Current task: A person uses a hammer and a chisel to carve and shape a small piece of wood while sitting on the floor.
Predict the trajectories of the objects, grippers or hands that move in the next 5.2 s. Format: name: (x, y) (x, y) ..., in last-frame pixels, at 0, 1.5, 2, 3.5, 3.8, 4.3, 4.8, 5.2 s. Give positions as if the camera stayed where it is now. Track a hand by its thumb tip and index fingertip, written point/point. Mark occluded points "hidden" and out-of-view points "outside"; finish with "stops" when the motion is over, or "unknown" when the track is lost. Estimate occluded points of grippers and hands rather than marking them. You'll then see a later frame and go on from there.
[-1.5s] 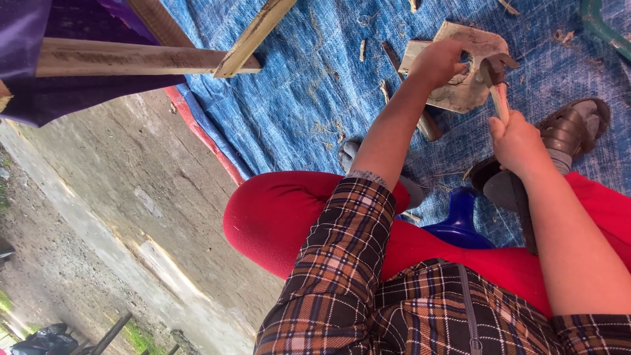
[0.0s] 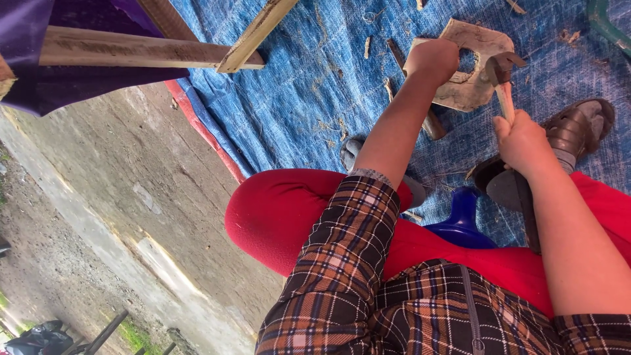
claw hammer with black grip: (513, 136) (509, 125) (514, 122) (547, 127) (529, 130) (545, 135) (534, 150) (541, 128)
chisel with dark handle: (422, 106) (427, 89) (437, 61) (449, 47) (454, 47) (458, 48) (458, 47) (451, 44)
left hand: (446, 56)/(441, 65) (422, 101)/(433, 95) (433, 54)/(434, 47) (461, 60)/(454, 31) (464, 62)/(459, 33) (466, 64)/(461, 38) (464, 65)/(461, 45) (458, 59)/(454, 34)
right hand: (498, 120)/(506, 128) (494, 111)/(504, 112) (497, 107)/(505, 113) (525, 130)/(521, 125) (514, 145)/(520, 136) (528, 152)/(522, 147) (512, 160)/(505, 150) (524, 141)/(520, 139)

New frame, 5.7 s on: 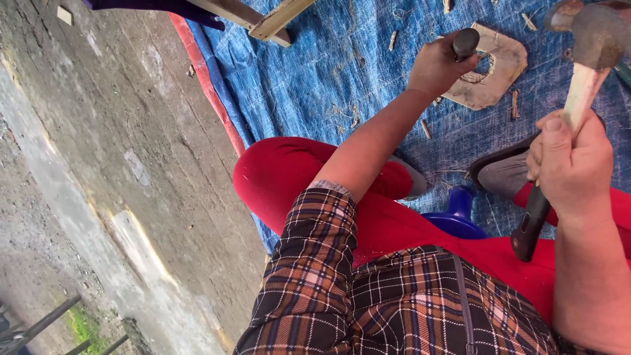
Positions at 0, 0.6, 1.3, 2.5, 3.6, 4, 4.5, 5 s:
claw hammer with black grip: (570, 123) (527, 119) (525, 120) (542, 121) (485, 126) (496, 133) (505, 166) (503, 158)
chisel with dark handle: (463, 47) (475, 48) (475, 50) (471, 51) (433, 60) (431, 63) (414, 81) (387, 82)
left hand: (477, 59)/(468, 32) (485, 57)/(478, 43) (488, 60)/(480, 40) (486, 59)/(474, 44) (461, 63)/(446, 61) (446, 69)/(438, 56) (410, 79)/(406, 81) (366, 88)/(380, 88)
right hand: (553, 121)/(547, 123) (513, 133)/(506, 136) (512, 129)/(513, 128) (525, 125)/(528, 127) (471, 124)/(481, 117) (487, 100)/(477, 114) (491, 139)/(490, 148) (493, 135)/(489, 147)

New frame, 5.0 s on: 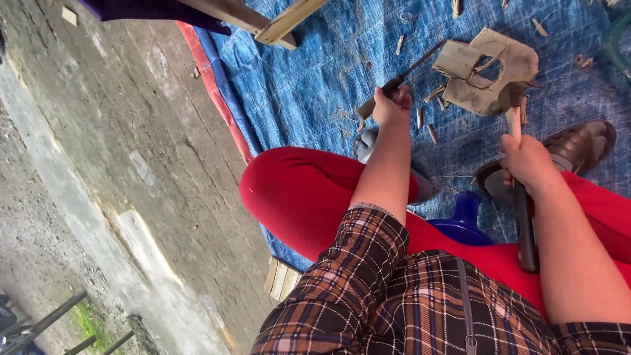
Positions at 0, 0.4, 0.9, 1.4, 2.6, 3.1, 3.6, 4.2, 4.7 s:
claw hammer with black grip: (518, 163) (518, 159) (513, 159) (512, 158) (516, 165) (518, 164) (515, 148) (490, 133) (490, 135)
flat wooden piece with hole: (488, 71) (502, 59) (498, 57) (493, 60) (493, 67) (487, 72) stops
left hand: (375, 90)/(389, 89) (482, 79)/(481, 64) (478, 63)/(470, 65) (473, 60)/(465, 67) (465, 67)/(457, 78) (459, 73)/(449, 80) (454, 75)/(449, 79) (458, 74)/(454, 77) (462, 70)/(468, 72)
right hand: (507, 139)/(503, 151) (507, 137)/(504, 150) (502, 138)/(501, 153) (500, 138)/(504, 153) (505, 140)/(508, 154) (506, 138)/(511, 154) (505, 125)/(507, 135) (479, 121)/(487, 126) (479, 119)/(487, 125)

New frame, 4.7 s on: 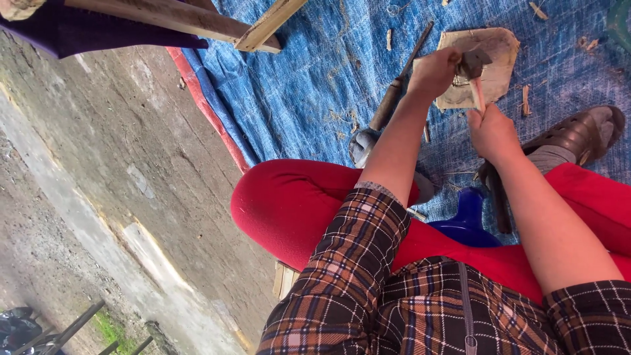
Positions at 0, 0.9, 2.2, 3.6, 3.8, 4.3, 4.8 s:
claw hammer with black grip: (485, 128) (485, 116) (630, 208) (613, 186) (610, 186) (590, 171) (555, 171)
chisel with dark handle: (398, 81) (398, 81) (394, 54) (452, 60) (447, 60) (441, 68) (478, 61)
flat wooden piece with hole: (475, 68) (469, 66) (461, 68) stops
left hand: (451, 63)/(458, 64) (430, 76)/(435, 61) (398, 72)/(385, 65) (448, 59)/(441, 45) (443, 63)/(434, 49) (449, 72)/(436, 56) (493, 68)/(481, 46)
right hand: (472, 113)/(481, 118) (471, 106)/(484, 106) outside (615, 148)/(609, 145) (612, 147)/(608, 144) (574, 148)/(571, 143) (530, 176)/(531, 164)

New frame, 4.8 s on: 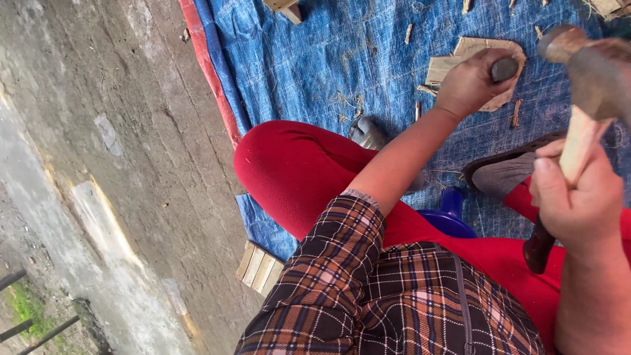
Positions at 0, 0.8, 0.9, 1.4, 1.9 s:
claw hammer with black grip: (572, 163) (572, 151) (554, 145) (547, 147) (546, 154)
chisel with dark handle: (500, 70) (514, 63) (515, 65) (515, 64) (513, 72)
left hand: (512, 79)/(506, 56) (520, 77)/(521, 48) (515, 79)/(523, 49) (522, 74)/(523, 48) (512, 85)/(517, 54)
right hand: (546, 166)/(550, 154) (552, 151)/(556, 145) (537, 147)/(544, 143) (531, 148)/(539, 141) (529, 151)/(537, 151)

